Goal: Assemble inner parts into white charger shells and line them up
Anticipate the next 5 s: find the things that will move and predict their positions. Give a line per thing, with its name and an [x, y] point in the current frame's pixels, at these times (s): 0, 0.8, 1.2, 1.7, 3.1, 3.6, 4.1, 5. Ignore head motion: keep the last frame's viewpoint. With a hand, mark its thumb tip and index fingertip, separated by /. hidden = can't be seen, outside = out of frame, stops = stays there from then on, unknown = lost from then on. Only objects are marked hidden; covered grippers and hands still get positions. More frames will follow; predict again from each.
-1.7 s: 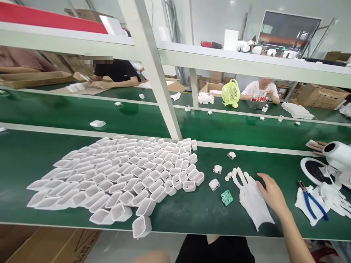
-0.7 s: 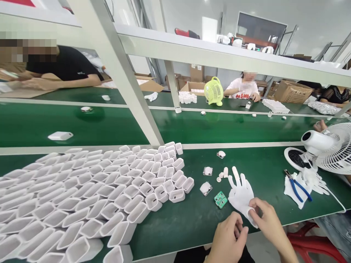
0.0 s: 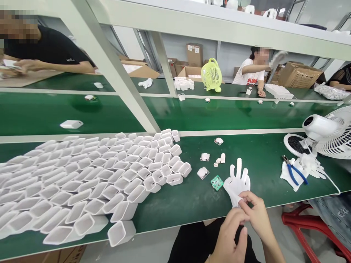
white fabric glove: [237, 186] [237, 187] [234, 185] [239, 184] [227, 186] [221, 196] [212, 200] [209, 193]
left hand: [241, 227]/[248, 222] [232, 216]/[232, 202] [233, 227]/[236, 205] [237, 215]/[237, 200] [236, 194]/[236, 201] [247, 182]/[243, 179] unknown
right hand: [240, 200]/[238, 203] [233, 205]/[233, 205] [234, 200]/[234, 197] unknown

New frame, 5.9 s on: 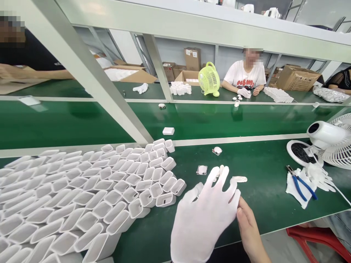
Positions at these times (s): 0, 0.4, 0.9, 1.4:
white fabric glove: [204, 218] [208, 219] [220, 225] [237, 206]
left hand: [224, 194]/[229, 188] [235, 197]/[237, 190] [243, 216]/[253, 201] [195, 219]/[219, 199]
right hand: [234, 207]/[225, 198] [240, 205]/[230, 203] [244, 194]/[239, 203] [257, 177]/[251, 178]

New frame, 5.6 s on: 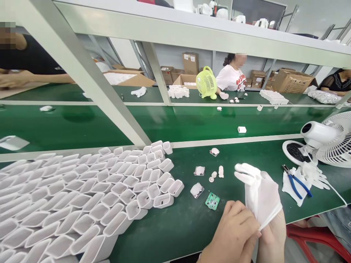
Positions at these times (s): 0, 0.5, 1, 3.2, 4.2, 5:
white fabric glove: [261, 196] [259, 193] [252, 201] [252, 198] [252, 195] [275, 207]
left hand: [253, 230]/[253, 235] [250, 227]/[251, 232] [241, 194]/[240, 183] [265, 246]/[258, 257] [246, 237]/[239, 233] [265, 258]/[254, 258]

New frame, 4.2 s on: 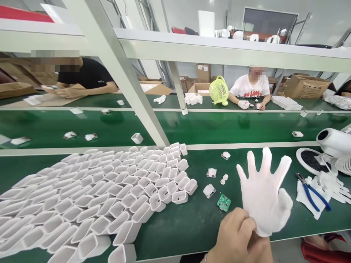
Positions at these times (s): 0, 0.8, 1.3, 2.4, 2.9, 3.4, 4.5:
white fabric glove: [265, 197] [289, 214] hidden hidden hidden hidden hidden
white rubber finger cot: hidden [263, 223] [263, 223] [222, 170] [219, 167] [216, 170] [217, 177]
left hand: [259, 238]/[252, 234] outside [243, 214]/[244, 217] [222, 171]/[222, 173] [216, 166]/[213, 169] [220, 168]/[218, 168] [218, 169]/[219, 173]
right hand: [287, 184]/[291, 158] [314, 199]/[300, 172] [277, 214]/[272, 204] [220, 172]/[224, 174] [222, 172]/[217, 169] [220, 174]/[220, 176] [220, 174]/[220, 166]

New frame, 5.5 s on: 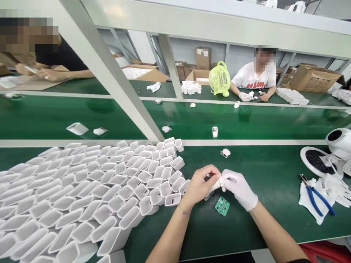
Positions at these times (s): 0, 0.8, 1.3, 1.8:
white rubber finger cot: [217, 184] [222, 183] [231, 163] [229, 165]
left hand: [220, 173]/[219, 178] [224, 173]/[226, 173] unknown
right hand: [221, 182]/[222, 186] [225, 173]/[227, 183] [238, 160]/[239, 169] [236, 163]/[234, 167]

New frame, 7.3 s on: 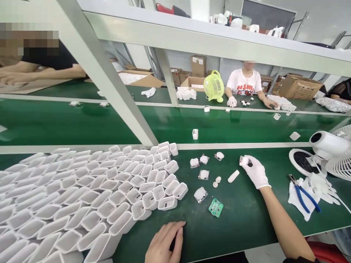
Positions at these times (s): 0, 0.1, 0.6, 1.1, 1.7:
charger inner module: [244, 160] [243, 160] [243, 164] [246, 158] [233, 163]
white charger shell: [180, 191] [180, 191] [181, 191] [189, 192] [205, 189]
right hand: [243, 164]/[244, 158] [242, 164]/[244, 157] [242, 167]/[243, 159] [249, 157]/[247, 154] [235, 163]/[233, 156]

